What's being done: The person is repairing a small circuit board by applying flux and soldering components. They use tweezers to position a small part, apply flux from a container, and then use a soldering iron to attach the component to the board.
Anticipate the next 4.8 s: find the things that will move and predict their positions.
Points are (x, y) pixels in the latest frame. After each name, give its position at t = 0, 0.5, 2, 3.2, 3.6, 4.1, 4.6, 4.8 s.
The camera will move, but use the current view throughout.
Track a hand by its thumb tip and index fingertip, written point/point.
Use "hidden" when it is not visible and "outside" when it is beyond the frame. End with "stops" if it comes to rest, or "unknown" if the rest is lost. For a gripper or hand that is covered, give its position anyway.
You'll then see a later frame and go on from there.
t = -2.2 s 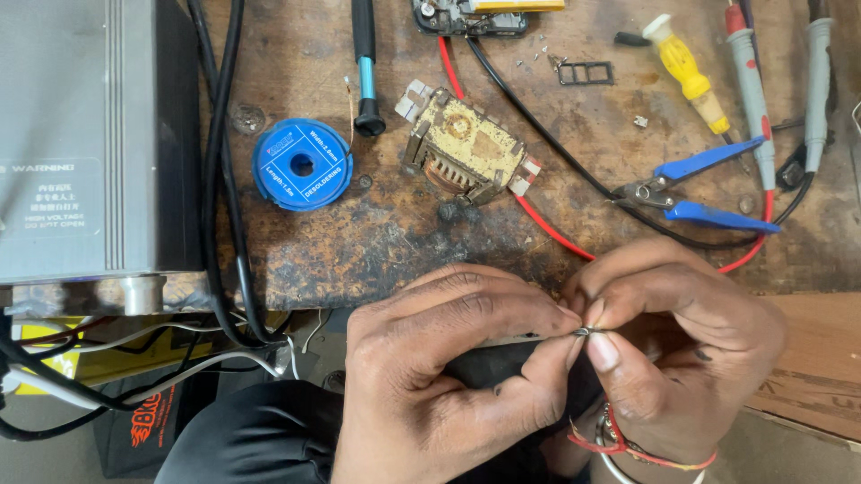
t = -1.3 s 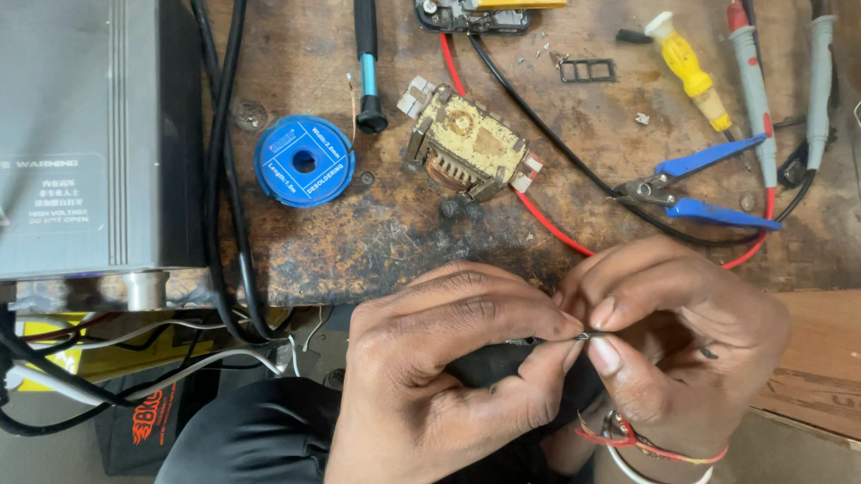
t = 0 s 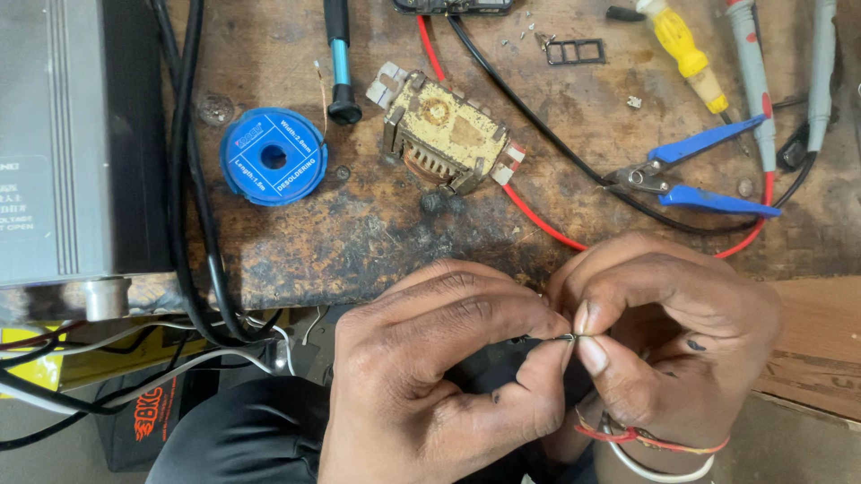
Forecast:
small circuit board: (569, 337) (571, 332) (583, 323) (578, 345) (620, 403) (598, 418) (586, 439) (576, 443)
left hand: (563, 358)/(551, 317) (556, 357)/(551, 314) (557, 352)/(552, 312) (554, 408)/(538, 321) (582, 461)/(563, 392) (568, 461)/(559, 404) (566, 481)/(557, 423) outside/(549, 422)
right hand: (591, 337)/(595, 310) (586, 330)/(597, 306) (617, 343)/(613, 296) (640, 372)/(629, 318) (700, 388)/(650, 331) (614, 423)/(632, 390) (590, 431)/(619, 431) (585, 443)/(612, 428)

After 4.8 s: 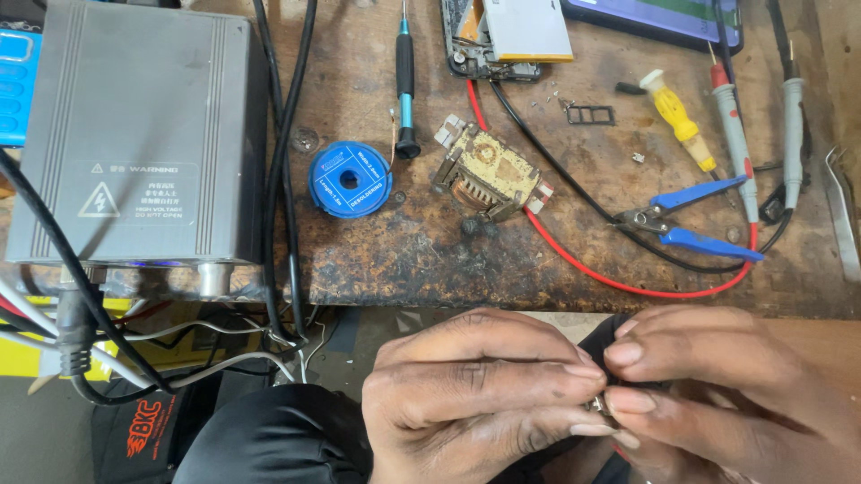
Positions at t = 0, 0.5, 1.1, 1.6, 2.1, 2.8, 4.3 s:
small circuit board: (600, 402) (612, 396) (610, 379) (606, 364) (614, 364) (596, 366) (611, 364)
left hand: (592, 426)/(582, 375) (594, 421)/(592, 374) (599, 414)/(585, 375) (583, 387)/(582, 346) (562, 384)/(551, 354) (540, 396)/(522, 383) (549, 389)/(554, 352)
right hand: (604, 416)/(627, 391) (611, 425)/(633, 379) (642, 411)/(633, 373) (634, 375)/(631, 337) (616, 377)/(648, 311) (602, 397)/(601, 326) (606, 391)/(621, 320)

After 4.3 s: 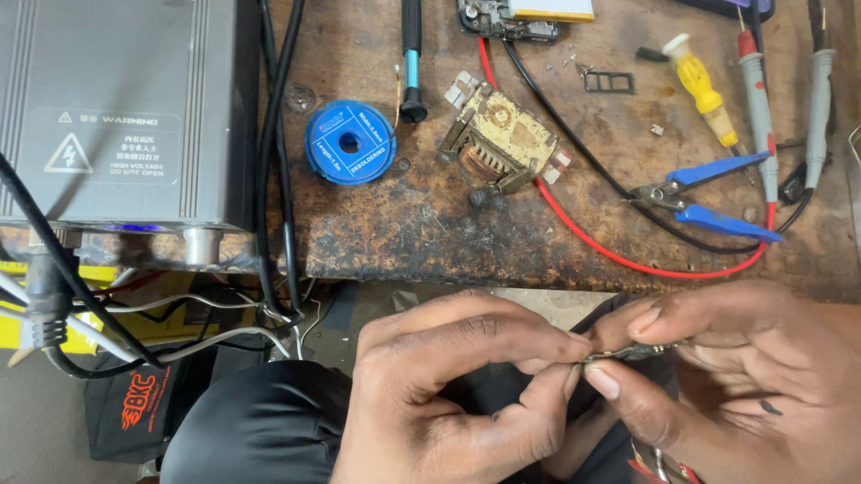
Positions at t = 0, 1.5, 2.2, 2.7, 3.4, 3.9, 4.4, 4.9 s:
small circuit board: (628, 354) (613, 353) (635, 370) (595, 329) (552, 251) stops
left hand: (566, 381)/(574, 341) (570, 373)/(561, 330) (586, 415)/(587, 355) (550, 364)/(536, 299) (503, 281)/(481, 223) (517, 293)/(491, 240) (519, 292)/(486, 237) (514, 286)/(482, 236)
right hand: (623, 383)/(645, 308) (652, 373)/(688, 315) (698, 420)/(694, 348) (608, 356)/(624, 278) (600, 273)/(622, 190) outside outside outside

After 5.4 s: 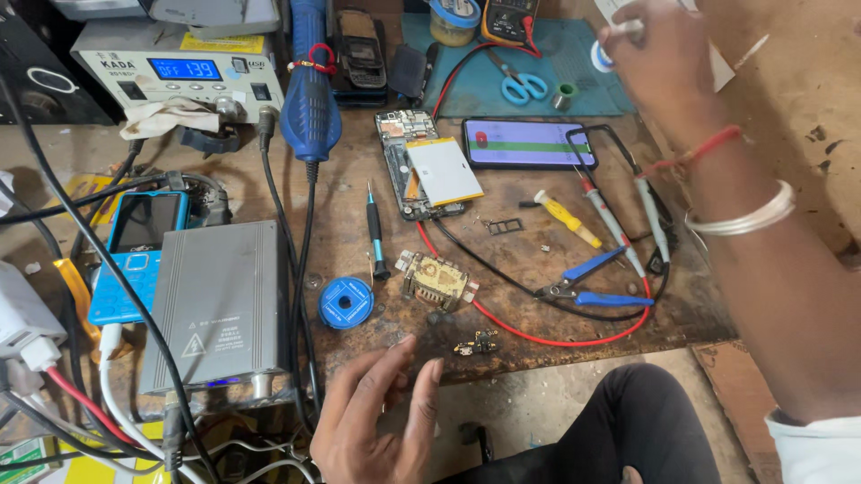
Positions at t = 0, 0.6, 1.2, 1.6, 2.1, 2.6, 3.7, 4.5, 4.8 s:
white solder paste jar: (609, 51) (532, 462) (407, 440) (446, 411) (424, 416) (279, 439) (444, 411) stops
round white jar lid: (624, 32) (559, 436) (607, 250) (580, 188) stops
left hand: (436, 372)/(406, 340) outside/(512, 408) (359, 456)/(427, 413) (463, 435)/(409, 396) (444, 429)/(381, 403) (242, 419)/(277, 401) (490, 398)/(409, 408) (489, 408)/(417, 398) (487, 406)/(418, 394)
right hand: (601, 36)/(613, 23) (546, 466)/(546, 410) (620, 289)/(638, 243) (599, 219)/(603, 187) (596, 444)/(619, 422) (586, 468)/(588, 453) (564, 425)/(562, 412) (569, 432)/(566, 419) (571, 432)/(567, 420)

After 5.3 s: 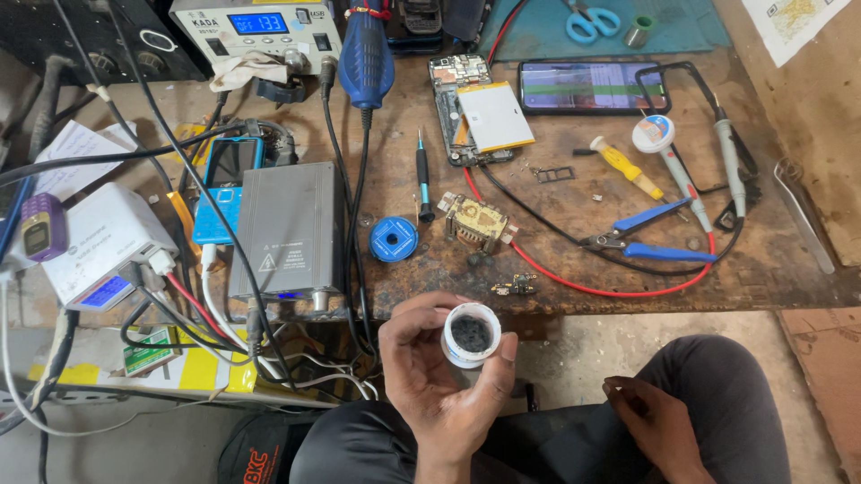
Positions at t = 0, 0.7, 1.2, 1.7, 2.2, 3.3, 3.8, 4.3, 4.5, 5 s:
white solder paste jar: (470, 336) (363, 398) (354, 380) (372, 348) (418, 334) (505, 339) (514, 337) (502, 336) (512, 344) (510, 344)
curved metal tweezers: (805, 218) hidden hidden hidden hidden (645, 388) (553, 366) (586, 382) (548, 367) (572, 378)
left hand: (510, 337)/(442, 314) (405, 392)/(329, 375) (370, 395)/(338, 346) (395, 363)/(361, 318) (449, 352)/(401, 307) (533, 353)/(481, 320) (539, 357)/(494, 326) (526, 348)/(482, 322) (534, 358)/(493, 333) (534, 356)/(491, 330)
right hand: (614, 395)/(613, 382) (611, 393)/(610, 378) (690, 384)/(693, 364) (431, 383)/(423, 363) (451, 371)/(447, 348) (649, 398)/(661, 374) (555, 384)/(562, 367) (603, 395)/(611, 381) (553, 387)/(559, 368) (589, 396)/(600, 384)

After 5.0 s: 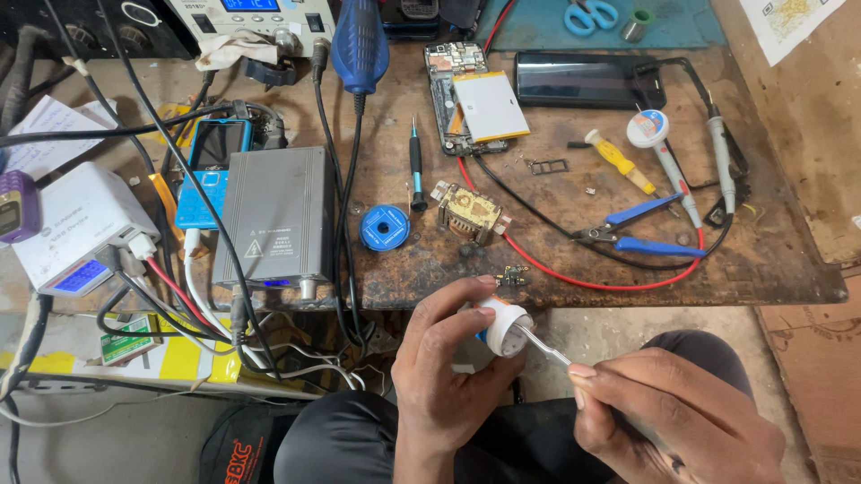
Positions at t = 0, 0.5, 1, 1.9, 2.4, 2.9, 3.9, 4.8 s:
white solder paste jar: (503, 327) (513, 332) (506, 330) (480, 303) (377, 139) (377, 160) stops
curved metal tweezers: (565, 362) (546, 351) (562, 356) (652, 389) (610, 349) (577, 337) (549, 335) (548, 335)
left hand: (527, 340)/(485, 311) (536, 342)/(488, 317) (533, 335)/(485, 315) (507, 311)/(463, 285) (387, 143)/(354, 136) (463, 270)/(450, 244) (486, 309)/(472, 285) (485, 314)/(478, 292)
right hand: (581, 379)/(594, 367) (549, 367)/(557, 351) (574, 372)/(584, 360) (662, 414)/(670, 378) (609, 363)/(630, 336) (566, 335)/(580, 322) (547, 342)/(560, 329) (545, 340)/(555, 331)

